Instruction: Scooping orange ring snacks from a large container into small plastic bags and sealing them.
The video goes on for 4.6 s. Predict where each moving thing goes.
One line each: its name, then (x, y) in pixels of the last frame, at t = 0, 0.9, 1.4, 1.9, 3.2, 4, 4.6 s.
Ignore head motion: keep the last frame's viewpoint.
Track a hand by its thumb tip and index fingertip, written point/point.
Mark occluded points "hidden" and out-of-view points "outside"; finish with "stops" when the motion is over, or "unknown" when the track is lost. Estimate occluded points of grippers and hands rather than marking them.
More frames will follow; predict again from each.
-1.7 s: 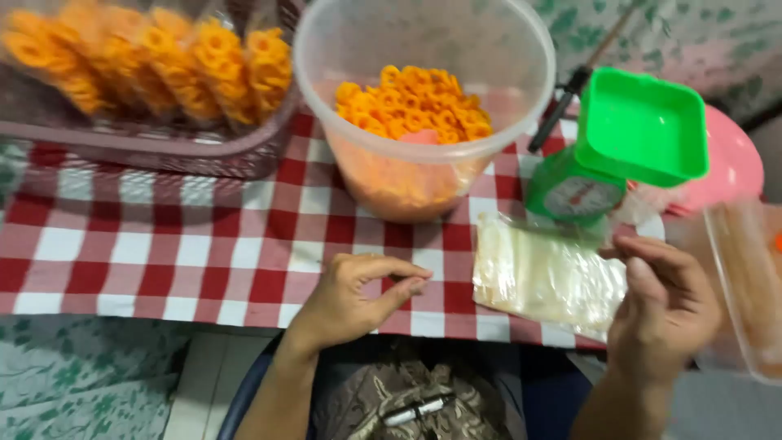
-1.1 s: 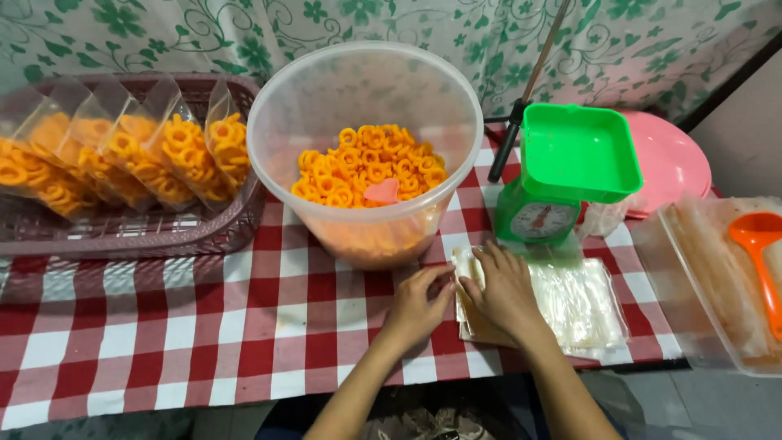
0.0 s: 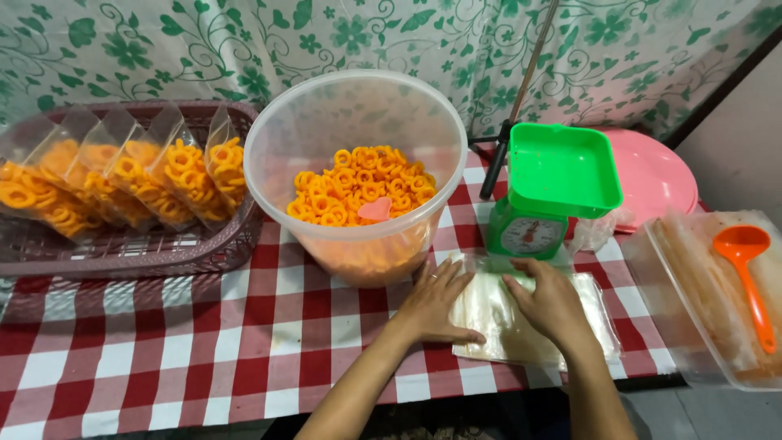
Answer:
clear plastic zip bag: (495, 306) (494, 305) (453, 313) (429, 288) (375, 308) (379, 322) (404, 325)
left hand: (482, 344)/(475, 275) (466, 288)/(465, 282) (436, 324)/(448, 304) (348, 313)/(366, 304) (445, 332)/(389, 270) (445, 372)/(410, 302) (453, 387)/(395, 275)
right hand: (505, 279)/(513, 265) (526, 288)/(549, 284) (463, 329)/(452, 313) (509, 279)/(520, 246) (417, 312)/(401, 314) (414, 340)/(424, 331) (409, 314)/(407, 321)

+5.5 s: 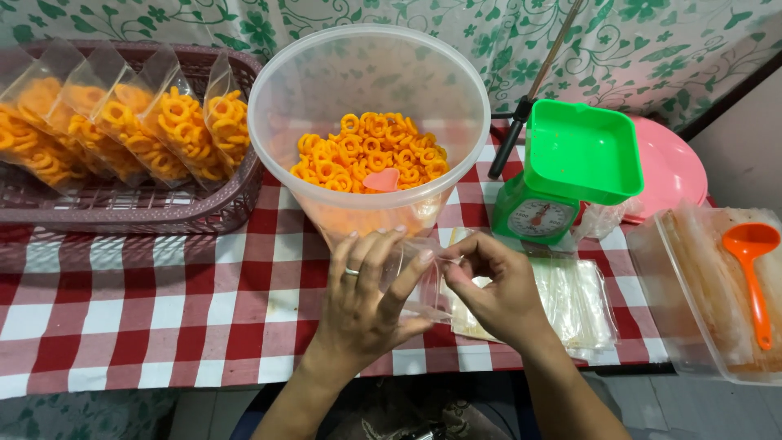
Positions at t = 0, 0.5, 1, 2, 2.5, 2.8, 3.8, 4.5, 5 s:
clear plastic zip bag: (401, 279) (391, 277) (389, 276) (360, 254) (356, 248) (355, 251) (362, 267) (332, 284) (298, 262)
left hand: (452, 318)/(424, 257) (443, 309)/(413, 258) (445, 304)/(424, 259) (324, 270)/(230, 227) (277, 240)/(261, 231) (276, 234)/(264, 233) (270, 265)/(262, 276) (389, 329)/(336, 261) (358, 293)/(258, 229)
right hand: (441, 264)/(446, 266) (528, 238)/(571, 193) (449, 276)/(471, 254) (390, 295)/(391, 242) (387, 291)/(394, 231) (382, 296)/(389, 237) (406, 305)/(405, 228) (353, 306)/(362, 256) (302, 274)/(320, 266)

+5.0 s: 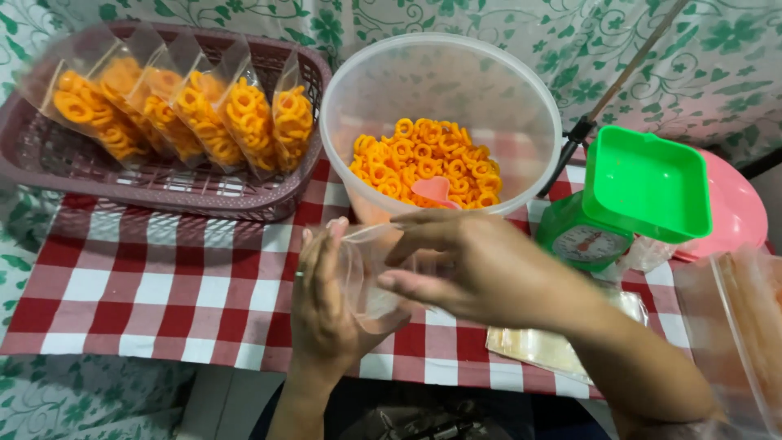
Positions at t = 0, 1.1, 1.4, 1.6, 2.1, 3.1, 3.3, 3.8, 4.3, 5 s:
clear plastic zip bag: (369, 271) (343, 208) (341, 207) (335, 204) (343, 209) (358, 212) (345, 216) (340, 218) (344, 227) (348, 236)
pink plastic spoon: (433, 191) (427, 160) (412, 141) (411, 146) (417, 147) (433, 195) (433, 195) (441, 199) (441, 204) (432, 190)
left hand: (417, 306)/(334, 234) (393, 249)/(290, 160) (388, 246)/(289, 161) (382, 242)/(286, 162) (390, 248)/(290, 164) (401, 249)/(303, 163) (393, 254)/(291, 172) (386, 250)/(286, 172) (391, 258)/(291, 178) (390, 265)/(300, 187)
right hand: (383, 288)/(390, 278) (457, 146)/(463, 154) (433, 113)/(440, 130) (431, 123)/(432, 136) (445, 133)/(446, 147) (473, 169)/(464, 177) (480, 159)/(459, 175) (484, 169)/(477, 177) (461, 182)/(459, 193) (458, 168)/(454, 175)

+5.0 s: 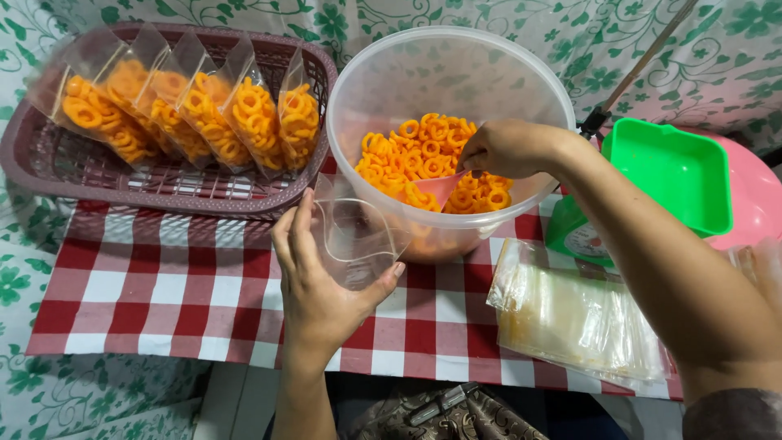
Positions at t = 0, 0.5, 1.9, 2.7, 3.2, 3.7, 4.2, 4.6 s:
clear plastic zip bag: (357, 241) (347, 234) (330, 234) (330, 232) (329, 231) (331, 232) (334, 233) (339, 237)
pink plastic spoon: (440, 187) (436, 141) (405, 98) (419, 166) (421, 179) (422, 184) (419, 196) (431, 191)
left hand: (399, 268)/(307, 194) (396, 262)/(291, 189) (385, 243)/(270, 189) (384, 244)/(273, 185) (381, 245)/(270, 186) (385, 245)/(273, 185) (388, 249)/(273, 188) (393, 253)/(280, 187)
right hand: (466, 165)/(462, 171) (472, 119)/(466, 125) (454, 83)/(457, 69) (454, 134)/(458, 144) (452, 143)/(451, 158) (450, 147)/(462, 157) (434, 174)/(440, 187) (468, 167)/(457, 172)

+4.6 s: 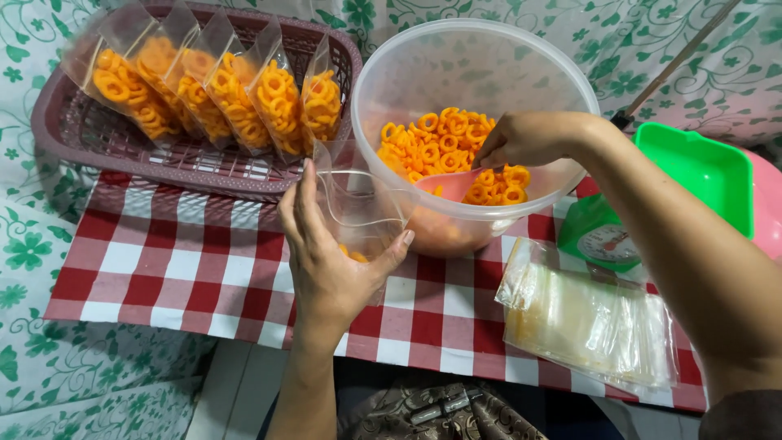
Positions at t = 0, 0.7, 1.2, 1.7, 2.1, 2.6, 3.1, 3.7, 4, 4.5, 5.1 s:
clear plastic zip bag: (359, 220) (381, 215) (398, 205) (380, 210) (374, 211) (385, 207) (387, 208) (384, 210) (371, 217) (362, 215) (381, 213)
pink plastic spoon: (448, 185) (450, 125) (455, 112) (414, 134) (479, 161) (486, 180) (487, 197) (469, 193) (464, 184) (457, 159) (468, 97)
left hand: (410, 240)/(305, 166) (427, 234)/(332, 156) (445, 220)/(344, 139) (440, 217)/(314, 154) (425, 231)/(318, 165) (435, 233)/(329, 163) (435, 232)/(332, 163) (434, 234)/(331, 164) (421, 233)/(316, 170) (412, 230)/(303, 169) (431, 229)/(325, 158)
right hand: (487, 162)/(476, 167) (510, 110)/(495, 121) (536, 92)/(512, 98) (469, 124)/(474, 114) (529, 129)/(519, 146) (522, 155)/(511, 149) (522, 171)/(522, 184) (496, 171)/(484, 184) (488, 159)/(487, 178) (491, 136)/(487, 150) (540, 73)/(527, 86)

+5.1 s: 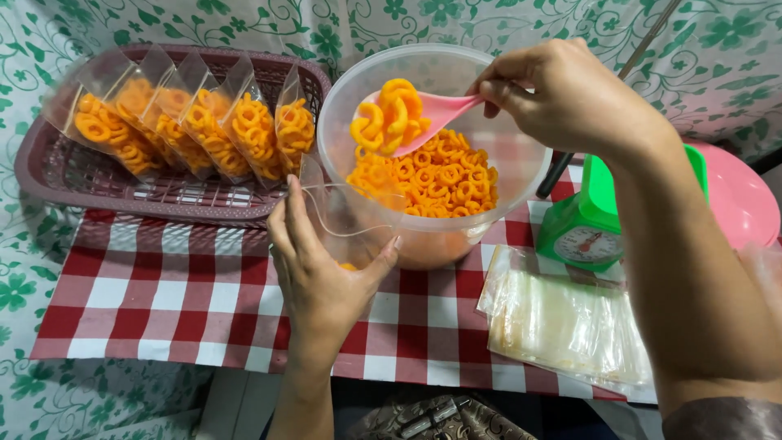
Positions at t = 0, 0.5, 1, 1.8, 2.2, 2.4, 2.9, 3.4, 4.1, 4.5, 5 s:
clear plastic zip bag: (348, 230) (346, 228) (347, 230) (346, 226) (341, 228) (338, 227) (320, 228) (331, 228) (341, 230) (341, 232) (341, 224)
pink plastic spoon: (424, 115) (357, 167) (431, 155) (441, 204) (421, 210) (415, 198) (409, 163) (423, 128) (383, 140) (343, 169) (429, 168)
left hand: (399, 242)/(290, 181) (399, 241)/(283, 185) (399, 248)/(290, 191) (396, 250)/(287, 189) (390, 245)/(284, 190) (388, 243)/(278, 189) (370, 238)/(260, 192) (380, 241)/(274, 186) (393, 237)/(282, 176) (392, 238)/(278, 186) (393, 247)/(284, 188)
right hand: (486, 89)/(478, 101) (404, 139)/(403, 126) (471, 122)/(473, 147) (475, 179)/(474, 189) (445, 193)/(431, 200) (446, 182)/(429, 191) (444, 140)/(430, 159) (456, 117)/(456, 121) (424, 119)/(421, 125) (373, 141)/(380, 126) (469, 134)/(467, 151)

